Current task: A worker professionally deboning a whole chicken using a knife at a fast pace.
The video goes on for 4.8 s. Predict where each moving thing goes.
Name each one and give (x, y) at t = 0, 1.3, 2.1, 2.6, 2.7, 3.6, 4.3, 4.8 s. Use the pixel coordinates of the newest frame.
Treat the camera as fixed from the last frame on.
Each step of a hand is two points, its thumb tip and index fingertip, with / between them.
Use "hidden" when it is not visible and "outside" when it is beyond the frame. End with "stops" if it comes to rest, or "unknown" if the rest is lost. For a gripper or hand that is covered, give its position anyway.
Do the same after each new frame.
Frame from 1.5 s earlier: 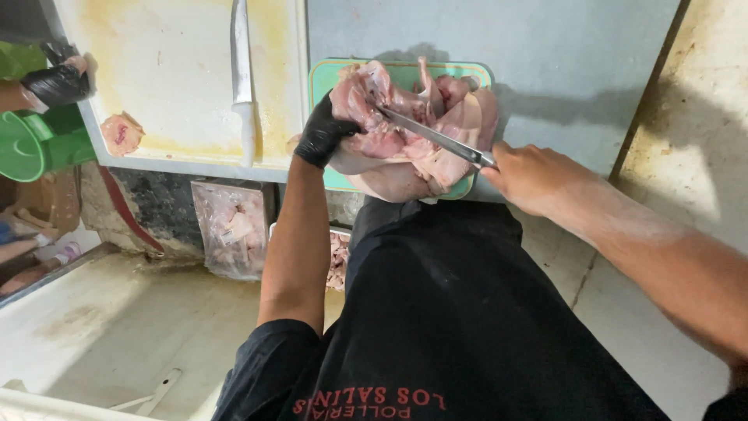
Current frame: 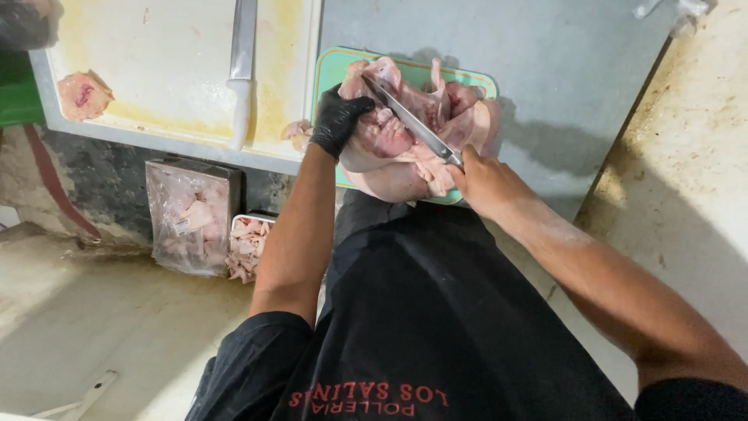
whole raw chicken: (415, 131) (416, 132) (415, 134) (413, 135) (416, 133) (402, 143) (409, 138) (425, 134)
large knife with brown handle: (421, 129) (482, 154) (441, 128) (416, 143) (414, 146) (413, 150) (453, 173) (461, 191)
left hand: (374, 104)/(368, 96) (377, 94)/(376, 73) (374, 96)/(373, 82) (377, 96)/(377, 85) (377, 96)/(372, 77) (363, 102)/(366, 91) (375, 102)/(363, 82) (393, 87)/(377, 76)
right hand: (454, 172)/(473, 174) (498, 200)/(519, 202) (476, 182)/(495, 169) (439, 178)/(469, 176) (438, 181)/(470, 182) (435, 177)/(473, 181) (472, 227)/(496, 234) (477, 240)/(494, 245)

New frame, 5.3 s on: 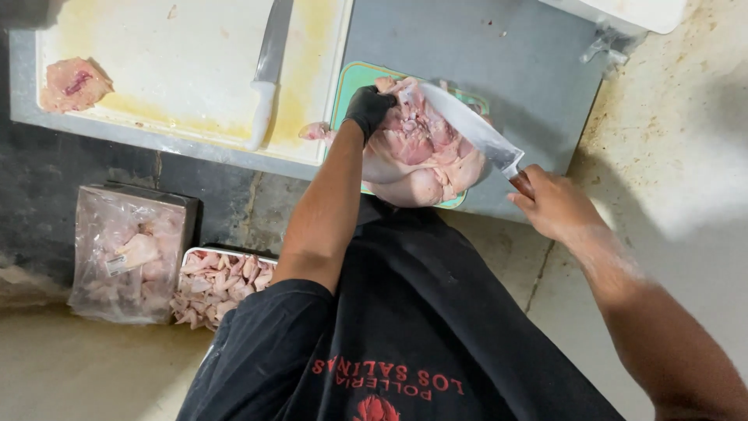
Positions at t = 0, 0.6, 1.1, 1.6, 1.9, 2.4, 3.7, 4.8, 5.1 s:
whole raw chicken: (418, 145) (416, 143) (421, 144) (422, 142) (421, 145) (431, 137) (411, 134) (410, 101) (458, 121)
large knife with brown handle: (482, 138) (452, 121) (445, 106) (445, 108) (445, 113) (465, 89) (483, 222) (501, 201) (509, 195)
left hand: (401, 101)/(393, 97) (388, 100)/(390, 97) (397, 102)/(388, 100) (402, 103)/(391, 97) (402, 105)/(387, 92) (406, 111)/(394, 102) (378, 73)/(379, 60) (404, 177)/(398, 154) (416, 160)/(435, 129)
right hand: (514, 196)/(528, 186) (485, 151)/(515, 152) (469, 126)/(513, 139) (464, 129)/(497, 135) (465, 129)/(493, 127) (483, 112)/(518, 114) (493, 262)/(496, 272) (509, 242)/(512, 249) (514, 241)/(511, 247)

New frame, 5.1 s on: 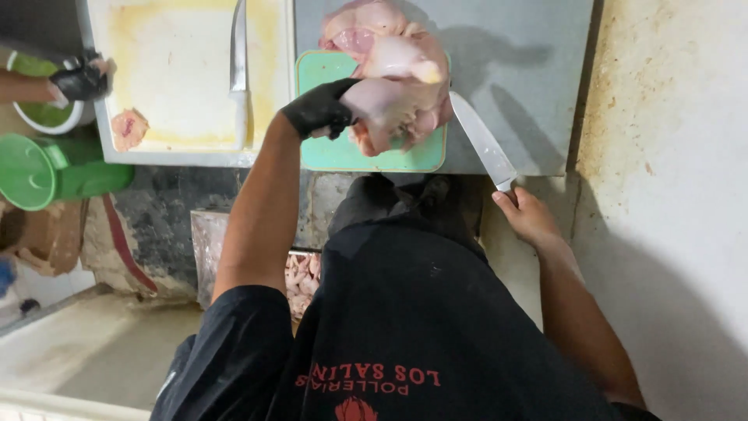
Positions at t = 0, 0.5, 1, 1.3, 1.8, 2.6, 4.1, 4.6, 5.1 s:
whole raw chicken: (388, 80) (375, 76) (359, 74) (354, 64) (363, 79) (343, 87) (343, 86) (334, 83) (330, 91)
large knife with brown handle: (486, 146) (404, 191) (387, 131) (394, 85) (378, 187) (347, 166) (332, 184) (324, 162) (318, 167)
left hand: (351, 128)/(372, 95) (317, 125)/(337, 91) (314, 115)/(316, 93) (355, 138)/(364, 104) (341, 122)/(352, 58) (334, 110)/(350, 60) (316, 120)/(317, 123) (322, 124)/(314, 123) (326, 126)/(330, 127)
right hand: (496, 195)/(508, 206) (408, 234)/(430, 247) (384, 182)/(406, 198) (408, 146)/(430, 157) (387, 234)/(394, 227) (347, 195)/(346, 203) (330, 212)/(339, 220) (325, 181)/(334, 192) (314, 189)/(326, 198)

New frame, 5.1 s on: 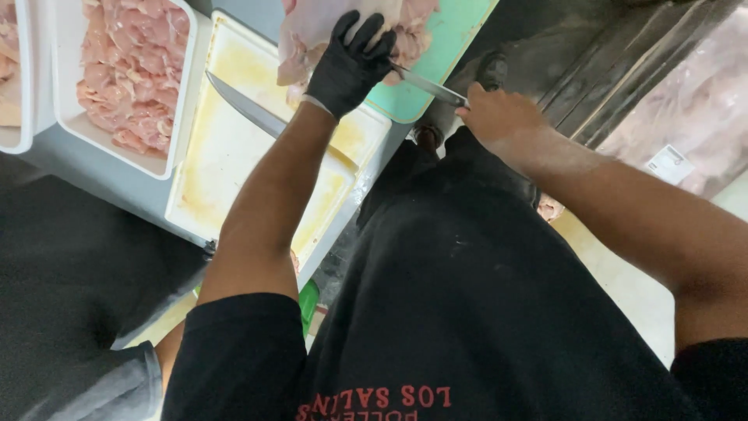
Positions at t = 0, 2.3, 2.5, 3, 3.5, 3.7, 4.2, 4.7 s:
whole raw chicken: (351, 21) outside outside outside outside outside outside outside
large knife with brown handle: (435, 89) (530, 34) outside outside outside outside (499, 10) outside
left hand: (386, 56)/(391, 51) outside outside outside outside outside outside outside
right hand: (460, 109)/(476, 104) (550, 72)/(563, 93) (575, 17)/(588, 34) outside/(583, 25) (573, 9)/(559, 34) outside/(529, 18) (538, 28)/(524, 56) (532, 35)/(517, 60)

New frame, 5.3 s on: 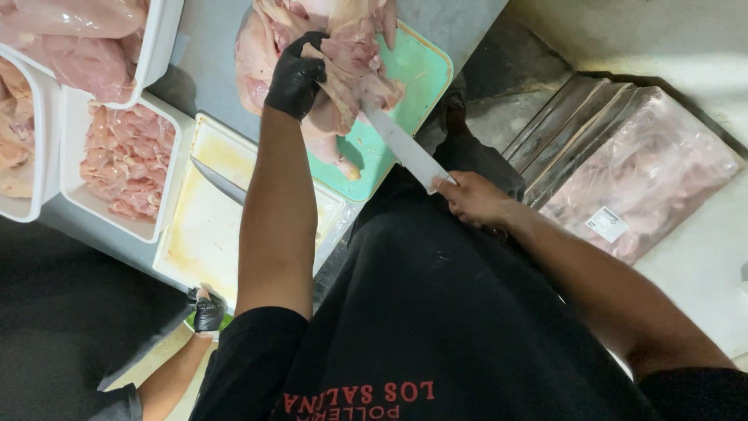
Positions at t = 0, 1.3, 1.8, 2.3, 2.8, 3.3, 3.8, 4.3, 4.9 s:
whole raw chicken: (321, 61) (316, 39) (328, 42) (319, 53) (319, 62) (319, 63) (307, 78) (319, 91) (323, 100)
large knife with brown handle: (409, 152) (450, 105) (434, 121) (429, 114) (427, 141) (429, 137) (410, 144) (386, 154) (386, 156)
left hand: (322, 81)/(332, 45) (357, 62)/(351, 38) (340, 69)/(361, 48) (341, 69)/(366, 48) (326, 66)/(347, 56) (334, 88)/(341, 62) (313, 95)/(333, 53) (328, 103)/(334, 67) (325, 105)/(331, 69)
right hand: (432, 182)/(429, 193) (472, 142)/(474, 150) (457, 140)/(451, 160) (442, 126)/(461, 147) (451, 164)/(469, 179) (458, 170)/(458, 180) (436, 177)/(440, 180) (404, 183)/(407, 186) (402, 187)/(404, 193)

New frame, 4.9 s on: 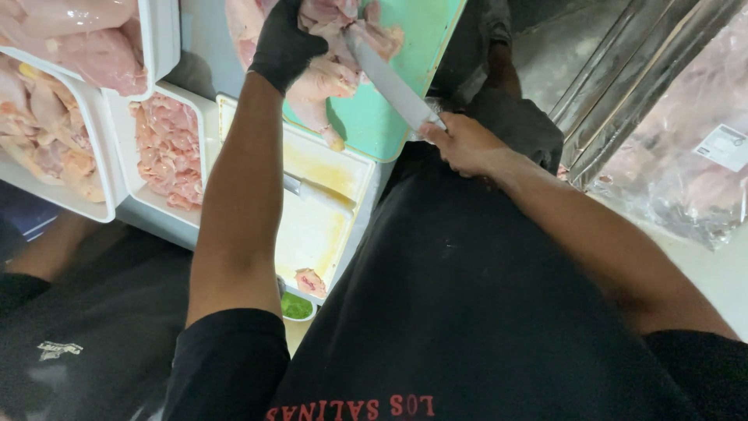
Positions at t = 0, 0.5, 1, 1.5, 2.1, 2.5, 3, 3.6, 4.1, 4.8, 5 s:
whole raw chicken: (321, 41) (307, 47) (299, 8) outside outside outside outside outside outside stops
large knife with brown handle: (400, 91) (399, 114) (417, 81) (454, 1) outside (404, 21) outside outside (400, 6) (433, 9) (428, 16)
left hand: (324, 48)/(323, 0) (316, 52)/(312, 20) (292, 98)/(269, 81) outside outside (405, 9)/(363, 14) (407, 7)/outside (400, 15)/outside (399, 17)/outside (405, 29)/(370, 4) (391, 32)/(354, 5)
right hand: (423, 124)/(430, 134) (427, 140)/(439, 144) (442, 106)/(473, 103) (479, 7)/(506, 5) outside (457, 50)/(475, 30) (487, 10)/outside (502, 12)/outside (468, 28)/(486, 6) (488, 44)/(507, 30) (481, 57)/(499, 36)

